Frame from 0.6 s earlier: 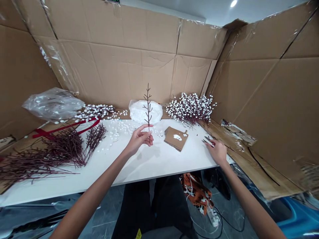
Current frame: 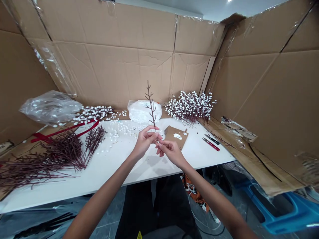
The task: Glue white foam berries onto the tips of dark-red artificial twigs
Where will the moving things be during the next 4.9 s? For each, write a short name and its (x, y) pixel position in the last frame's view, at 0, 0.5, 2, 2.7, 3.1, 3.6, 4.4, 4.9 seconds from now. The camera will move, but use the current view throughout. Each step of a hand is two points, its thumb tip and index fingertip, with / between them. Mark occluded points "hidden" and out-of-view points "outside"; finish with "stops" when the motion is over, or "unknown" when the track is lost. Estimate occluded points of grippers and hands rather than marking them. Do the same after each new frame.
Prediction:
dark-red bare twig: (152, 108) (156, 111) (157, 114) (161, 115) (160, 115) (160, 115) (163, 115) (163, 115)
small cardboard glue applicator: (186, 131) (186, 131) (172, 115) (170, 116) (166, 120) stops
left hand: (160, 133)/(158, 130) (160, 130)/(158, 129) (163, 133)/(161, 134) (164, 135)/(163, 135) stops
right hand: (157, 143)/(155, 149) (187, 127)/(187, 127) (174, 117)/(175, 115) (171, 120)/(173, 117) (168, 123)/(169, 121) (168, 123)/(170, 121) stops

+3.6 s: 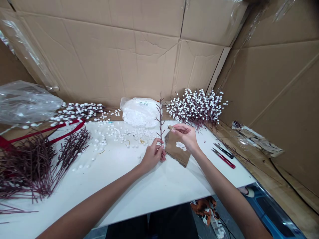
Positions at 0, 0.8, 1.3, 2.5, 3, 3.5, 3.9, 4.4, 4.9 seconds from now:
dark-red bare twig: (161, 119) (165, 119) (165, 120) (166, 119) (166, 119) (167, 120) (168, 120) stops
small cardboard glue applicator: (170, 127) (170, 127) (171, 126) (174, 124) (178, 123) (180, 122) (179, 121) (175, 123) (179, 121)
right hand: (172, 130)/(174, 128) (172, 130)/(173, 127) (174, 129)/(173, 126) (179, 128)/(177, 123) (181, 125)/(179, 124) (183, 122)/(180, 124) (183, 123)/(180, 121) (179, 125)/(177, 123) (183, 123)/(181, 122)

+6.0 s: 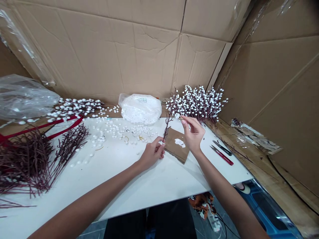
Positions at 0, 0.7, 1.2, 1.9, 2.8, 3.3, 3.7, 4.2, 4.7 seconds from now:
small cardboard glue applicator: (178, 117) (177, 119) (178, 118) (177, 118) (184, 115) (179, 115) (189, 113) (191, 112) (193, 111)
right hand: (183, 122)/(181, 118) (181, 124)/(180, 120) (182, 123)/(182, 119) (181, 123)/(180, 119) (187, 119)/(186, 115) (182, 120)/(181, 117) (191, 118)/(190, 115) (193, 117)/(193, 113) (195, 116)/(195, 113)

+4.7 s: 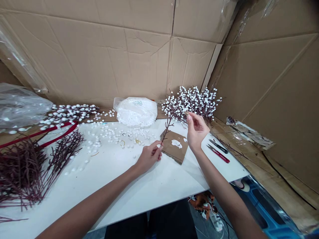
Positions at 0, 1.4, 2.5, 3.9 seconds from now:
dark-red bare twig: (169, 121) (163, 119) (164, 120) (167, 120)
small cardboard glue applicator: (186, 112) (178, 108) (177, 107) (181, 106)
right hand: (189, 117)/(189, 114) (179, 110)/(178, 108) (179, 111)/(178, 108) (183, 111)/(182, 107)

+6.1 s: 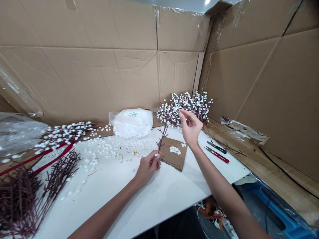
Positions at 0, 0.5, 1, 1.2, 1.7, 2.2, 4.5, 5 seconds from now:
dark-red bare twig: (164, 128) (165, 128) (166, 128) (166, 128) (166, 128) (158, 127) (157, 129) (127, 114)
small cardboard glue applicator: (178, 110) (182, 110) (179, 111) (176, 111) (180, 110) (183, 109) (184, 147) (184, 147)
left hand: (159, 156)/(161, 156) (160, 156)/(162, 155) (161, 156)/(162, 156) (160, 156)/(162, 156) (160, 157)/(162, 156) (158, 155)/(160, 154) (159, 157)/(160, 155) (148, 157)/(150, 153)
right hand: (181, 115)/(180, 111) (184, 114)/(183, 110) (182, 116)/(180, 112) (181, 116)/(179, 113) (182, 116)/(181, 112) (187, 112)/(185, 109) unknown

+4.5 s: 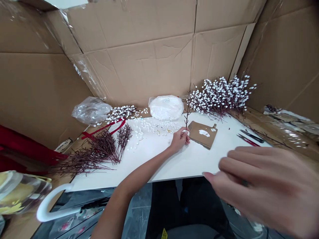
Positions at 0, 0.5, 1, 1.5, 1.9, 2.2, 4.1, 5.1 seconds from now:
dark-red bare twig: (188, 110) (170, 93) (162, 80) (145, 68) (121, 63) (126, 63) (138, 62) (167, 55)
left hand: (189, 132)/(189, 132) (185, 126)/(184, 125) (180, 123)/(179, 123) (172, 113)/(172, 113) (161, 107)/(161, 108) (162, 106)/(162, 107) (174, 109)/(172, 108) (187, 111)/(187, 113)

